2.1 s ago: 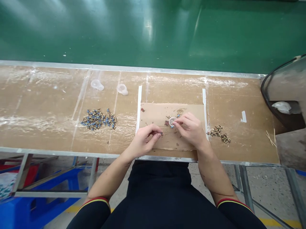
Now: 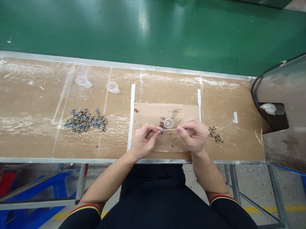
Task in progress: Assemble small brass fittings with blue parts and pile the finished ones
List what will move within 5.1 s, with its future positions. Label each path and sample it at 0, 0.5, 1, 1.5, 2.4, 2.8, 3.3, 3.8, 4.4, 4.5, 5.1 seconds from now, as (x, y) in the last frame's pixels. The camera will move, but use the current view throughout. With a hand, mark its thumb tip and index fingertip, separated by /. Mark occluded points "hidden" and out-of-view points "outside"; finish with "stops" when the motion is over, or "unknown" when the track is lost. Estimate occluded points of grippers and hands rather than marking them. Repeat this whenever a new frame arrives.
wooden toothpick: (172, 129) (182, 126) hidden hidden hidden hidden hidden hidden hidden hidden hidden
small blue part: (162, 131) (161, 132) (159, 132) (158, 133) (164, 145) (164, 160) (165, 161) (165, 163) (163, 168) stops
small brass fitting: hidden hidden hidden hidden (206, 134) (178, 162) (169, 161) (168, 162) (167, 167) stops
left hand: (159, 132)/(156, 133) (159, 132)/(155, 133) (157, 133)/(156, 134) (160, 134)/(157, 134) (166, 147)/(162, 146) (166, 163)/(161, 162) (166, 163)/(162, 164) (164, 163)/(164, 167) (162, 165)/(163, 174) stops
right hand: (177, 126)/(177, 131) (189, 122)/(187, 127) (209, 113)/(206, 114) (210, 131)/(207, 127) (205, 135)/(204, 136) (174, 164)/(177, 163) (169, 161)/(168, 162) (168, 162)/(166, 165) (167, 167)/(165, 171) stops

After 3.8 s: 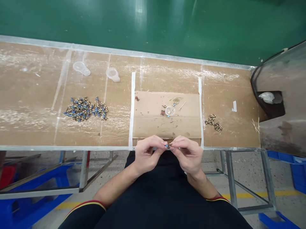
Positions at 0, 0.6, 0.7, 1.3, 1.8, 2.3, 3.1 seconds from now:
small blue part: (167, 146) (166, 150) (166, 150) (166, 149) (168, 144) (166, 147) (110, 120)
small brass fitting: (170, 146) (169, 150) (169, 149) (170, 148) (171, 143) (169, 145) (113, 120)
left hand: (167, 146)/(166, 150) (164, 149)/(166, 156) (164, 149)/(165, 156) (165, 148)/(165, 154) (167, 145)/(169, 146) (166, 147)/(168, 150) (109, 121)/(114, 125)
right hand: (170, 146)/(169, 148) (169, 150)/(168, 153) (169, 150)/(167, 153) (168, 149)/(168, 152) (171, 144)/(170, 144) (169, 147)/(168, 149) (177, 136)/(178, 126)

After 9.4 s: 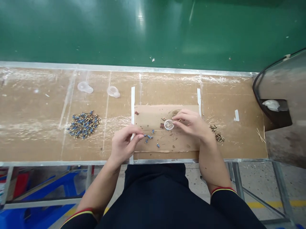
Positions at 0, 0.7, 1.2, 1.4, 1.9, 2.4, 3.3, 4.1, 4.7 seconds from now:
small blue part: (146, 135) (161, 125) (164, 126) (164, 127) (163, 126) (160, 127) (160, 131) (171, 139) (171, 148)
small brass fitting: hidden hidden hidden hidden hidden hidden (211, 131) (197, 141) (177, 150)
left hand: (145, 133)/(144, 135) (161, 125)/(160, 126) (162, 128)/(164, 127) (163, 128)/(164, 128) (162, 128)/(163, 127) (161, 128)/(158, 131) (160, 132)/(162, 134) (170, 140)/(172, 141) (171, 148)/(173, 149)
right hand: (173, 122)/(172, 122) (183, 118)/(182, 120) (177, 123)/(176, 125) (176, 124)/(175, 125) (180, 121)/(179, 124) (222, 118)/(219, 118) (213, 131)/(210, 130) (197, 141)/(203, 139) (179, 149)/(179, 150)

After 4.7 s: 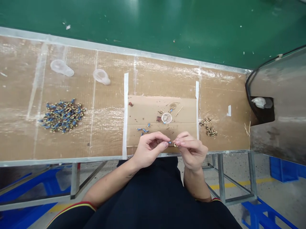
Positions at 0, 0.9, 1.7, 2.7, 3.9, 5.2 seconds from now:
small blue part: (170, 143) (170, 145) (170, 155) (174, 157) (167, 150) (90, 120)
small brass fitting: (175, 144) (172, 145) (172, 157) (175, 163) (169, 149) (92, 117)
left hand: (170, 142)/(170, 143) (171, 143)/(171, 144) (175, 154)/(171, 155) (175, 159)/(173, 165) (167, 150)/(170, 151) (139, 127)/(143, 129)
right hand: (177, 144)/(179, 145) (172, 146)/(171, 146) (175, 160)/(174, 163) (183, 166)/(178, 170) (171, 148)/(165, 148) (168, 114)/(167, 115)

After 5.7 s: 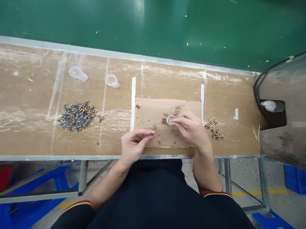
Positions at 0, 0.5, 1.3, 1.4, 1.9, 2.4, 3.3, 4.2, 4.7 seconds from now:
wooden toothpick: (175, 122) (187, 136) (179, 145) (179, 145) (182, 120) hidden hidden hidden hidden
small blue part: (154, 136) (167, 140) (168, 144) (168, 144) (166, 147) (161, 144) (169, 144) stops
small brass fitting: hidden hidden hidden hidden hidden hidden (198, 139) (177, 142) (174, 144)
left hand: (154, 136)/(151, 135) (167, 141)/(167, 143) (169, 144)/(168, 143) (169, 144)/(168, 143) (167, 148)/(163, 144) (163, 145)/(161, 145) (171, 146)/(168, 147) stops
right hand: (172, 121)/(170, 122) (198, 135)/(194, 135) (186, 144)/(184, 144) (185, 145)/(182, 145) (187, 118)/(185, 121) (228, 123)/(226, 121) (197, 140)/(198, 139) (185, 140)/(179, 139) (175, 143)/(174, 141)

